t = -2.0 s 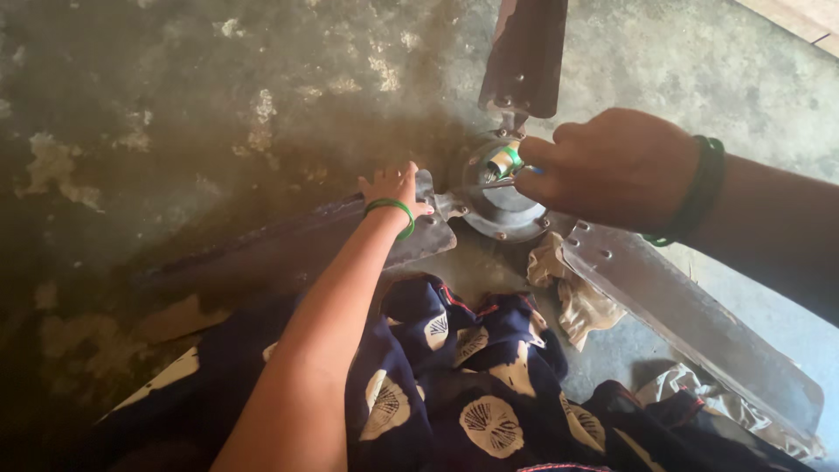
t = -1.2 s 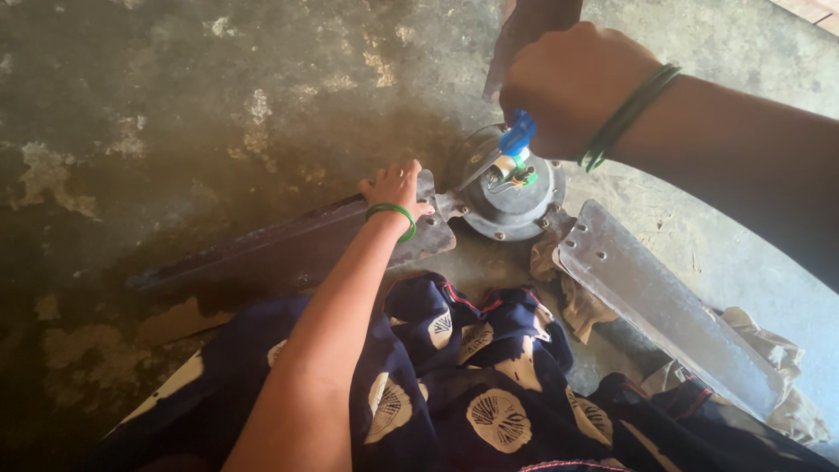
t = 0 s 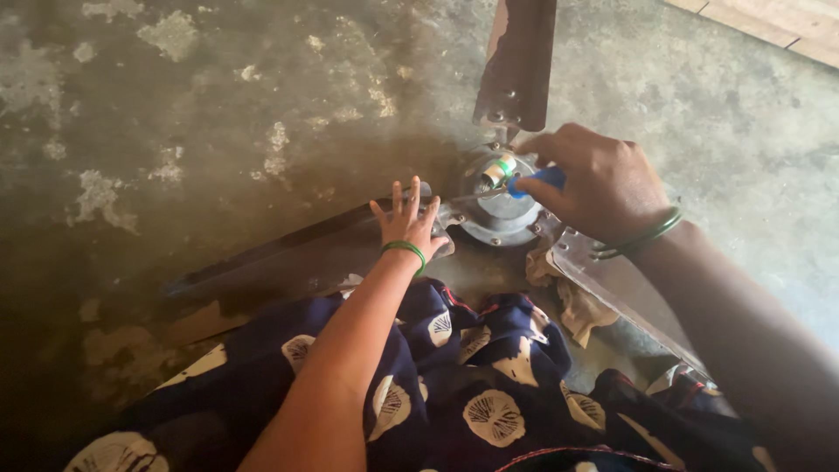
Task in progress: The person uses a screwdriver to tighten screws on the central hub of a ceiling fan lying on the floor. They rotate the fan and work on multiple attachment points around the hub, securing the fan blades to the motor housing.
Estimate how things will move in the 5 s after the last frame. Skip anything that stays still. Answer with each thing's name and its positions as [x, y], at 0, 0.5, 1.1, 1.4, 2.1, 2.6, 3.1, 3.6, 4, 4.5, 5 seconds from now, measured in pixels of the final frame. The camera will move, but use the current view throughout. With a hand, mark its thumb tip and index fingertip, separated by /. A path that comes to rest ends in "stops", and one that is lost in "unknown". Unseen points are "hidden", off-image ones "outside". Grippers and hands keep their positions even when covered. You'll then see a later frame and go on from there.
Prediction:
blue-handled screwdriver: [522, 186] [530, 183] [523, 189] [525, 186] [523, 187] [522, 186] [521, 188] [516, 195] [515, 209] [522, 198] hidden
left hand: [447, 245]/[437, 198] [454, 232]/[438, 181] [491, 210]/[494, 211] [494, 207]/[508, 203] [493, 209]/[490, 208] [493, 208]/[492, 209] [496, 210]/[500, 210] [496, 215]/[491, 216] [495, 222]/[493, 219] [533, 215]/[528, 192] [526, 197]/[517, 162]
right hand: [519, 187]/[523, 157] [531, 187]/[551, 160] [547, 195]/[562, 150] [538, 185]/[569, 143] [534, 182]/[570, 143] [536, 180]/[570, 144] [533, 177]/[565, 152] [528, 183]/[551, 152] [542, 145]/[529, 168] [538, 118]/[527, 149] [512, 161]/[506, 183]

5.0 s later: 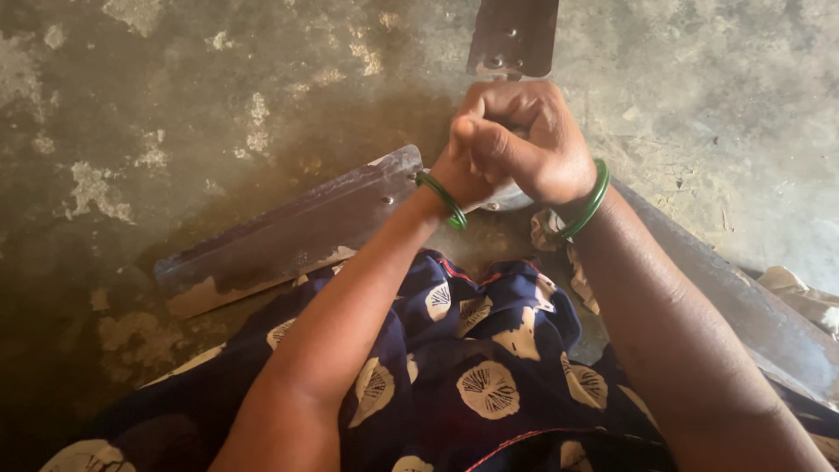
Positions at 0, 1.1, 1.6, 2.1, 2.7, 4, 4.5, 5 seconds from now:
left hand: [517, 153]/[505, 110] [522, 135]/[517, 122] [522, 149]/[513, 122] [522, 148]/[516, 127] [520, 147]/[516, 124] [507, 139]/[497, 110] [509, 140]/[512, 120] [518, 141]/[510, 110]
right hand: [463, 127]/[466, 151] [511, 93]/[492, 123] [511, 105]/[489, 142] [518, 97]/[492, 138] [506, 94]/[484, 136] [459, 130]/[454, 147] [464, 105]/[459, 137] [498, 107]/[483, 136]

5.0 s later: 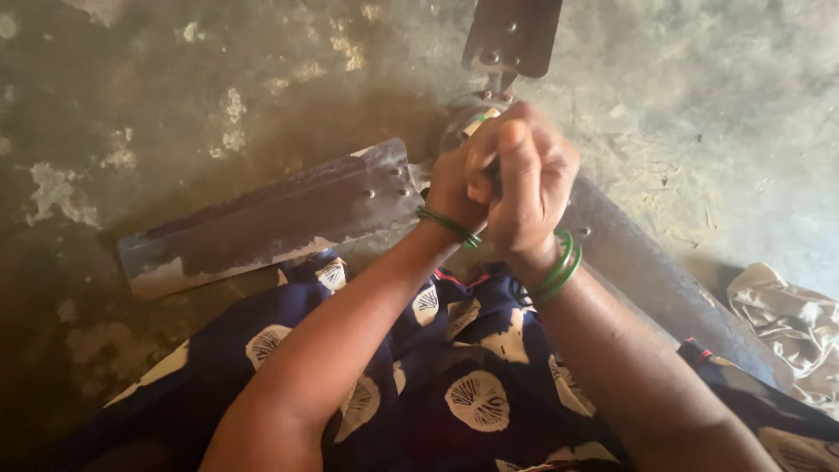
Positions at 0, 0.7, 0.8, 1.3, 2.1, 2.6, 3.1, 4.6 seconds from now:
blue-handled screwdriver: [494, 173] hidden hidden hidden [511, 187] [488, 178] hidden hidden
left hand: [517, 154]/[509, 120] [519, 163]/[524, 140] [517, 158]/[528, 150] [509, 169]/[500, 142] [529, 167]/[518, 118] [510, 158]/[508, 113] [508, 166]/[513, 125] [479, 158]/[485, 137]
right hand: [502, 136]/[483, 160] [454, 153]/[452, 181] [462, 151]/[459, 178] [443, 154]/[451, 187] [525, 129]/[491, 185] [464, 132]/[459, 175] [453, 146]/[454, 183] [409, 182]/[408, 194]

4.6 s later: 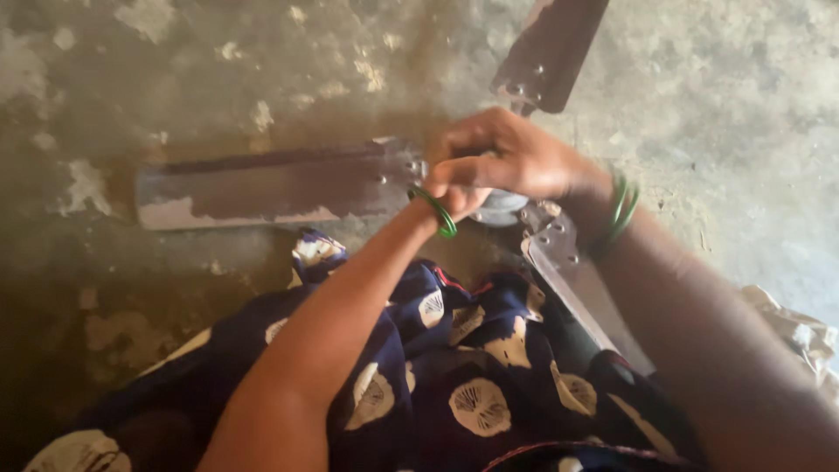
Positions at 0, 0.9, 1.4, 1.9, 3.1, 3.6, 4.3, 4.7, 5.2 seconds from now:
blue-handled screwdriver: hidden [500, 152] [515, 167] [529, 182] [692, 145] [679, 142] [674, 140] [675, 134] [673, 131]
three-blade ceiling fan: [488, 170] [488, 170] [488, 170] [488, 170] [485, 157] stops
left hand: [496, 163]/[502, 144] [503, 145]/[497, 131] [468, 134]/[483, 150] [545, 190]/[529, 148] [485, 229]/[520, 184] [492, 231]/[522, 182] [493, 226]/[519, 192] stops
right hand: [450, 165]/[443, 179] [482, 133]/[476, 163] [495, 100]/[459, 144] [582, 115]/[585, 116] [825, 82]/[794, 99] [794, 81]/[751, 123] [795, 92]/[747, 133] [795, 75]/[741, 126] [787, 69]/[733, 111]

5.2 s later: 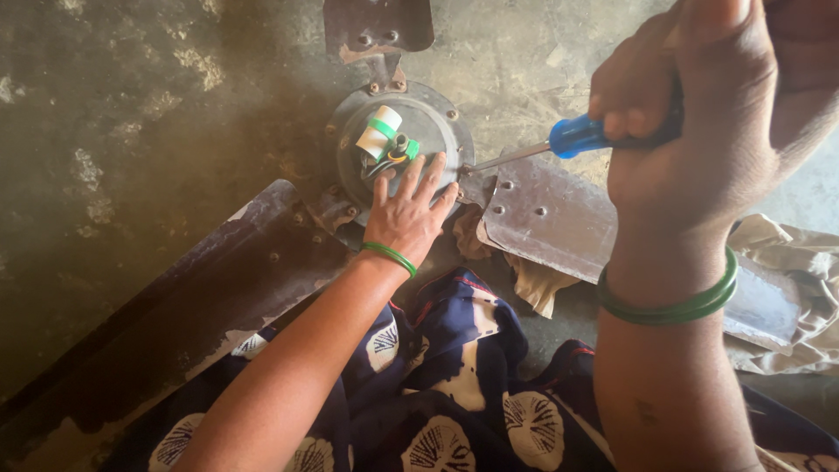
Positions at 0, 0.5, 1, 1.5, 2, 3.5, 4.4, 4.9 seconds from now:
right hand: [724, 0]/[655, 78] outside/[659, 90] [721, 12]/[660, 98] [705, 4]/[653, 103] [714, 14]/[651, 112] [709, 7]/[652, 108] [707, 16]/[655, 108] [704, 3]/[645, 94]

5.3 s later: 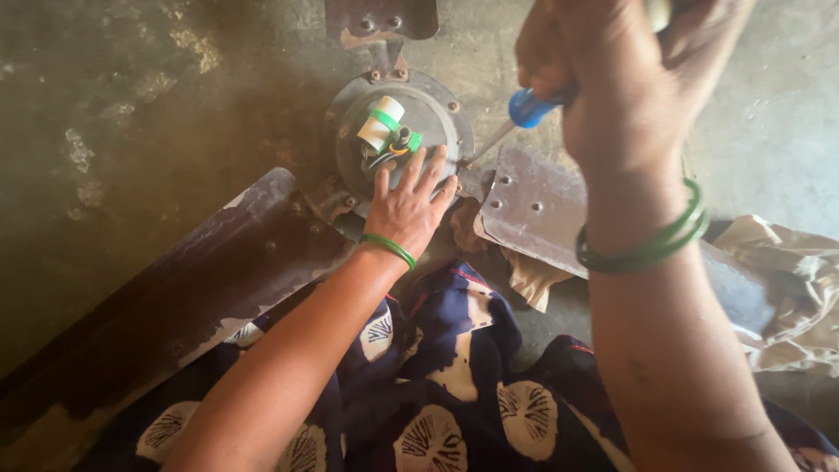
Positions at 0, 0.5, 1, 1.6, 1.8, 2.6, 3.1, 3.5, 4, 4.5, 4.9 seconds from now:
blue-handled screwdriver: [528, 108] [491, 141] [509, 148] [531, 168] [505, 192] [513, 158] [504, 156] [492, 166] [548, 128] [560, 96] [534, 139]
left hand: [433, 202]/[451, 176] [491, 157]/[485, 102] [515, 152]/[517, 112] [414, 196]/[430, 117] [415, 181]/[411, 91] [416, 161]/[396, 92] [421, 169]/[399, 103] [417, 165]/[393, 91] [409, 178]/[380, 87] [412, 173]/[371, 78] [447, 132]/[407, 36]
right hand: outside/[573, 11] [472, 36]/[484, 83] outside/[538, 84] [523, 39]/[537, 113] [493, 101]/[521, 137] [583, 28]/[543, 123] [574, 28]/[532, 127] [457, 65]/[476, 103] [615, 7]/[602, 81] outside/[637, 51] [617, 8]/[572, 110]

